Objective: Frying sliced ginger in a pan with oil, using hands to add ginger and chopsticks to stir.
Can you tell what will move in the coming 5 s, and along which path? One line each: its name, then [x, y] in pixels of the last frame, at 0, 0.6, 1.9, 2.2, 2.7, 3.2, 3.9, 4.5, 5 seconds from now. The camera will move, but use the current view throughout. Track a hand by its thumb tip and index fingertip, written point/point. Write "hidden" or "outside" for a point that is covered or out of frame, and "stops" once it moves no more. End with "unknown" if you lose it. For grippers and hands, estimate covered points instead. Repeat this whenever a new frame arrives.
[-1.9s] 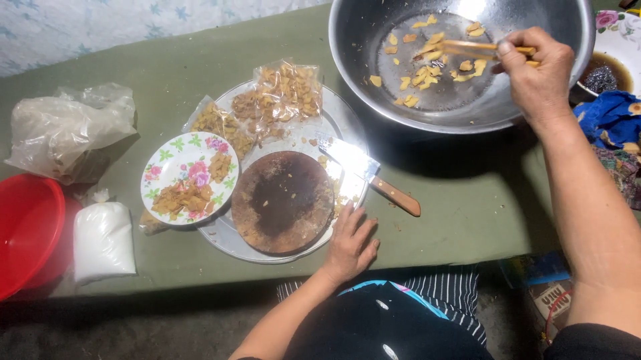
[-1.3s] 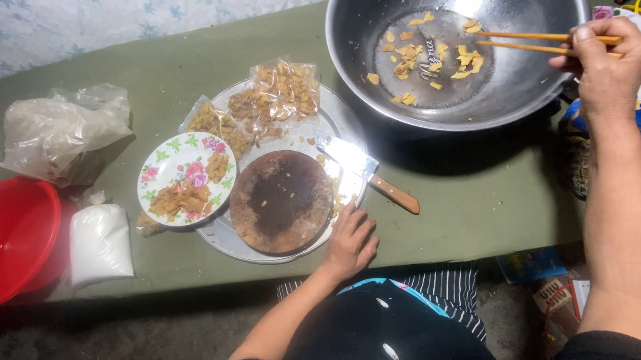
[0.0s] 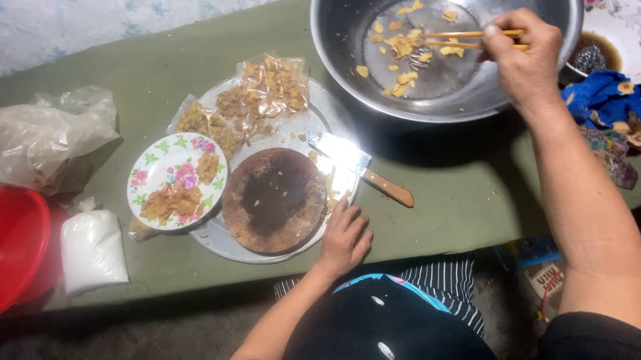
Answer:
pair of wooden chopsticks: [471, 40] [491, 28] [451, 29] [411, 34] [514, 16] [448, 49] [513, 34] [482, 48] [469, 35]
right hand: [488, 27]/[490, 32] [505, 18]/[505, 31] [470, 14]/[471, 19] [427, 19]/[428, 27] outside/[550, 9] [473, 31]/[474, 40] [527, 19]/[527, 26] [505, 26]/[508, 33] [484, 19]/[486, 26]

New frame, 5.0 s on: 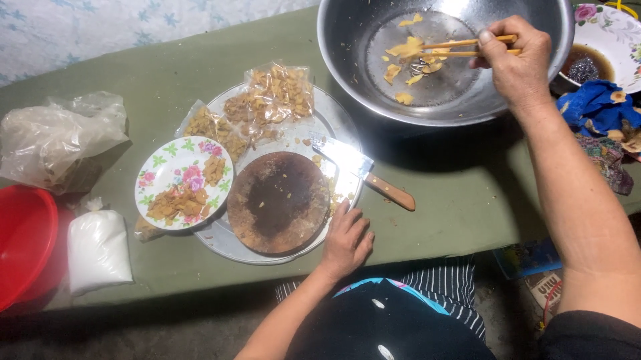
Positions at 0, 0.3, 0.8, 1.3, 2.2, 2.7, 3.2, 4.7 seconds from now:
pair of wooden chopsticks: [468, 47] [418, 66] [502, 43] [428, 74] [469, 21] [434, 54] [481, 66] [496, 34]
left hand: [371, 234]/[367, 221] [371, 234]/[367, 221] [371, 234]/[366, 222] [371, 234]/[367, 221] [371, 233]/[367, 221] [372, 234]/[367, 222] [372, 234]/[367, 221] [327, 240]/[307, 210]
right hand: [481, 33]/[484, 39] [435, 51]/[436, 55] [509, 35]/[508, 39] [448, 64]/[447, 66] [477, 11]/[474, 15] [453, 36]/[454, 41] [500, 52]/[500, 58] [510, 21]/[509, 27]

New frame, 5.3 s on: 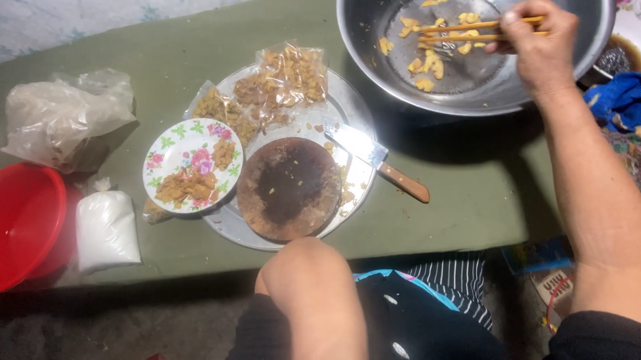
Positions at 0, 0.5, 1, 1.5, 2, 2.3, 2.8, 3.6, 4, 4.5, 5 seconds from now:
pair of wooden chopsticks: [481, 31] [468, 13] [463, 36] [459, 41] [554, 23] [517, 35] [490, 47] [451, 45] [554, 18] [501, 66] [545, 23]
right hand: [503, 15]/[504, 21] outside/[478, 6] [483, 15]/[486, 27] [477, 27]/[477, 36] [590, 1]/[593, 8] [539, 23]/[537, 29] [515, 31]/[515, 36] [470, 30]/[471, 38] outside/[585, 8] [537, 44]/[535, 51] [566, 9]/[566, 15]

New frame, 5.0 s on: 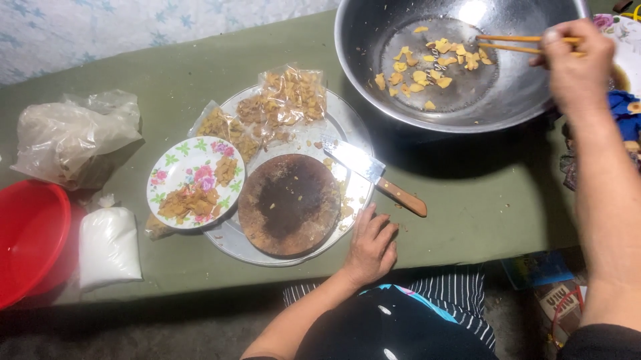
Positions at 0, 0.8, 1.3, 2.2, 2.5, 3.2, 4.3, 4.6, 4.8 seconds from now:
pair of wooden chopsticks: [529, 44] [490, 52] [489, 83] [485, 58] [435, 75] [500, 82] [453, 96] [447, 106] [445, 107]
right hand: [547, 32]/[547, 37] [506, 40]/[506, 47] [509, 71]/[507, 77] [503, 45]/[501, 51] [455, 63]/[452, 67] [518, 80]/[514, 83] [465, 107]/[464, 102] [453, 159]/[459, 106] [521, 142]/[550, 63]

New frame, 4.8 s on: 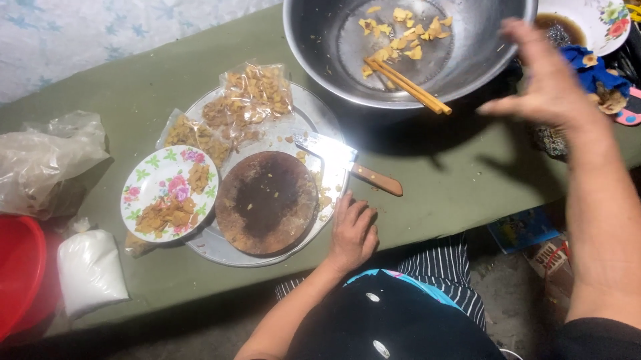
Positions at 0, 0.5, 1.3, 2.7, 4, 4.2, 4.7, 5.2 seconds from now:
pair of wooden chopsticks: [408, 86] [408, 86] [408, 86] [434, 4] [420, 5] outside [422, 33] [402, 36]
right hand: [485, 112]/[502, 29] [504, 100]/[513, 87] [504, 99]/[526, 109] outside/[436, 2] outside/[424, 1] outside [424, 18]/[424, 22] [407, 26]/[405, 28]

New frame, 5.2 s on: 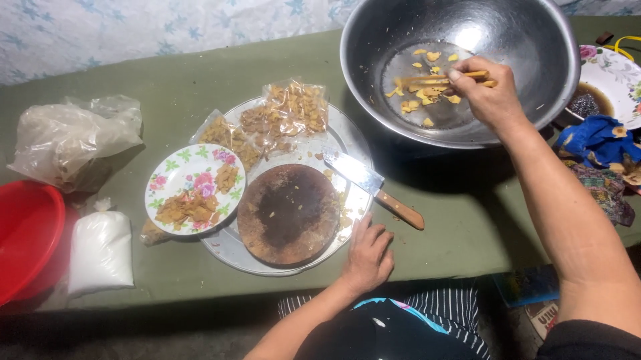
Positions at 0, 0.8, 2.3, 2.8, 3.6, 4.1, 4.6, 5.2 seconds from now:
pair of wooden chopsticks: [446, 80] [506, 83] [533, 75] [468, 89] [469, 77] [478, 57] [445, 60] [526, 63]
right hand: [452, 73]/[450, 74] [522, 72]/[520, 75] [548, 61]/[548, 67] [482, 79]/[482, 85] [482, 65]/[478, 70] [487, 44]/[485, 50] [448, 55]/[448, 60] [539, 48]/[540, 54]

